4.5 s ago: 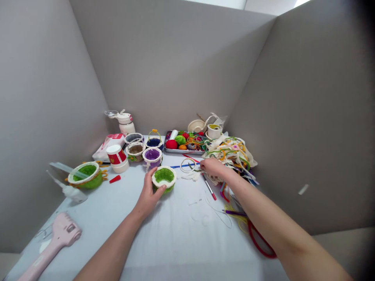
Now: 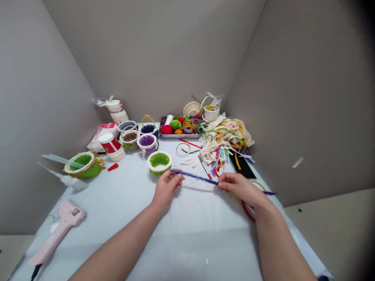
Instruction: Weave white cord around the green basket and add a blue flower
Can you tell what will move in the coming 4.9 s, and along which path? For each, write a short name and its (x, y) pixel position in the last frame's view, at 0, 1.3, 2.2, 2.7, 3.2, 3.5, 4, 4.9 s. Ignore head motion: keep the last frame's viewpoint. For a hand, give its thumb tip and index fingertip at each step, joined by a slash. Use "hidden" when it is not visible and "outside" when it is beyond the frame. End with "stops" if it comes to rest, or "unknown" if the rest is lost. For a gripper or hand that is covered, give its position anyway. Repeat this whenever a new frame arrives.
blue ribbon pull-bow flower: (195, 176) (191, 170) (190, 175) (189, 168) (185, 168) (188, 162) (198, 159) (191, 158)
left hand: (182, 175)/(181, 172) (201, 185)/(202, 187) (198, 187)/(197, 192) (197, 185)/(199, 188) (196, 182)/(197, 182) (198, 179)/(197, 180) (202, 184)/(197, 177) (196, 182)/(190, 174)
right hand: (217, 185)/(220, 186) (199, 182)/(204, 196) (206, 179)/(207, 190) (205, 179)/(214, 192) (201, 182)/(209, 193) (200, 181)/(208, 192) (200, 180)/(206, 191) (200, 179)/(203, 191)

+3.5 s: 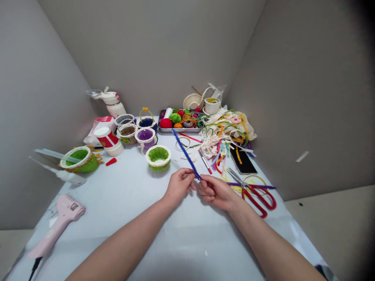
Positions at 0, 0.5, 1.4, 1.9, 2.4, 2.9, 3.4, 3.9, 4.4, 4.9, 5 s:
blue ribbon pull-bow flower: (187, 156) (198, 153) (190, 152) (190, 167) (195, 162) (213, 168) (219, 162) (227, 161) (235, 159) (246, 155) (251, 154)
left hand: (197, 174)/(196, 175) (202, 178)/(197, 171) (195, 177)/(189, 169) (196, 180)/(196, 177) (198, 186)/(198, 187) (199, 190)/(200, 190) (199, 195)/(202, 195) (201, 205)/(206, 206) (203, 212)/(206, 214) (201, 201)/(209, 193) (200, 208)/(207, 192)
right hand: (200, 176)/(207, 187) (200, 175)/(206, 185) (200, 173)/(203, 185) (206, 167)/(210, 180) (198, 178)/(199, 178) (206, 169)/(208, 170) (217, 163)/(218, 164) (224, 161)/(225, 160) (233, 159)/(232, 159) (242, 156)/(241, 157) (246, 156)/(244, 156)

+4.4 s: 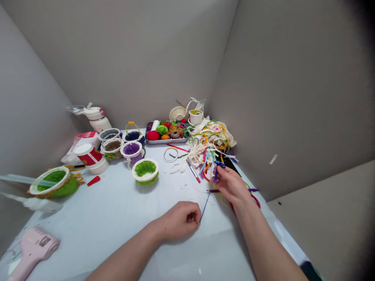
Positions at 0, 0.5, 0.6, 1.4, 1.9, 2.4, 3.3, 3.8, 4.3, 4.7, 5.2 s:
blue ribbon pull-bow flower: (219, 167) (227, 162) (230, 161) (189, 172) (189, 177) (190, 176) (187, 178) stops
left hand: (193, 225)/(197, 226) (191, 213)/(199, 203) (190, 220)/(196, 202) (186, 178)/(183, 180) (187, 183)/(184, 186) (187, 183)/(187, 184) (186, 186)/(185, 185) (185, 185)/(185, 184) (188, 188)/(188, 186) stops
right hand: (216, 167)/(217, 167) (224, 164)/(223, 164) (226, 164)/(225, 163) (193, 187)/(190, 173) (189, 183)/(186, 183) (187, 184)/(191, 186) (189, 184)/(189, 187) (189, 184)/(190, 181) stops

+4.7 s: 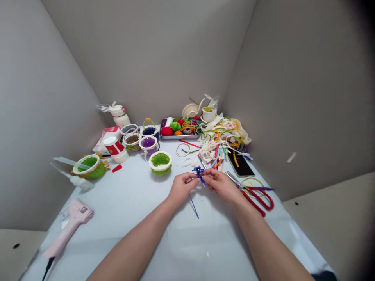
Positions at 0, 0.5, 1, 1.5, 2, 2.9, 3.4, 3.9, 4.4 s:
blue ribbon pull-bow flower: (199, 173) (198, 172) (197, 174) (200, 177) (201, 172) (196, 172) (188, 167) (184, 164) (175, 160)
left hand: (201, 180)/(200, 179) (201, 181)/(200, 180) (195, 181)/(198, 179) (191, 179)/(192, 174) (195, 177)/(197, 179) (197, 177)/(197, 175) (192, 171)/(188, 173) (188, 168)/(185, 172) (180, 160)/(181, 161)
right hand: (201, 177)/(201, 176) (202, 176)/(202, 176) (200, 179)/(201, 178) (198, 181)/(200, 181) (199, 177)/(202, 177) (199, 177)/(201, 177) (196, 178)/(194, 177) (194, 185)/(190, 189) (189, 192)/(190, 201)

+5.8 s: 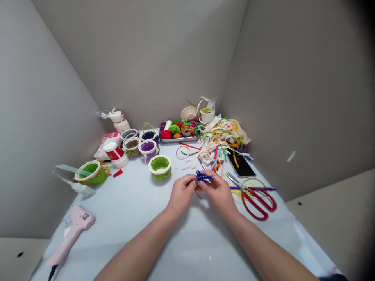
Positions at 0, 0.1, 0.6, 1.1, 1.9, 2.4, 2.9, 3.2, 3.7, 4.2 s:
blue ribbon pull-bow flower: (202, 177) (202, 177) (195, 174) (191, 172) (174, 161) (182, 166) (183, 166) (186, 169) (189, 178) (191, 177)
left hand: (200, 182)/(204, 183) (201, 181)/(202, 180) (197, 176)/(195, 178) (194, 173)/(189, 179) (177, 163)/(175, 164) (184, 169)/(183, 167) (185, 169)/(183, 167) (188, 171)/(186, 169) (187, 176)/(188, 176) (194, 181)/(193, 178)
right hand: (199, 181)/(199, 176) (200, 180)/(199, 176) (189, 190)/(190, 177) (195, 187)/(196, 195) (193, 188)/(190, 184) (199, 179)/(193, 179) (195, 186)/(197, 191) (200, 180)/(201, 185) (210, 172)/(209, 176) (211, 171)/(212, 177)

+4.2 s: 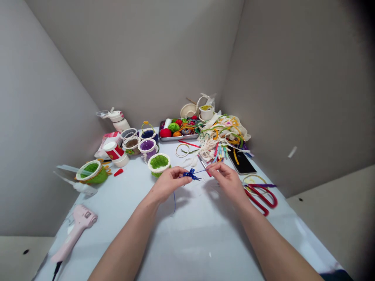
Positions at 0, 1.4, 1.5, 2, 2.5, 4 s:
blue ribbon pull-bow flower: (190, 175) (164, 173) (164, 173) (163, 174) (168, 179) (166, 189)
small green basket with white rim: (159, 164) (159, 164) (159, 164) (158, 166) (161, 171) (163, 177)
left hand: (193, 179)/(192, 176) (153, 177)/(151, 171) (153, 176)/(146, 166) (152, 174)/(153, 167) (151, 173)/(154, 175) (154, 173)/(158, 170)
right hand: (210, 168)/(211, 174) (179, 163)/(180, 167) (178, 163)/(178, 166) (170, 159)/(173, 161) (171, 163)/(173, 166) (176, 172)/(177, 175)

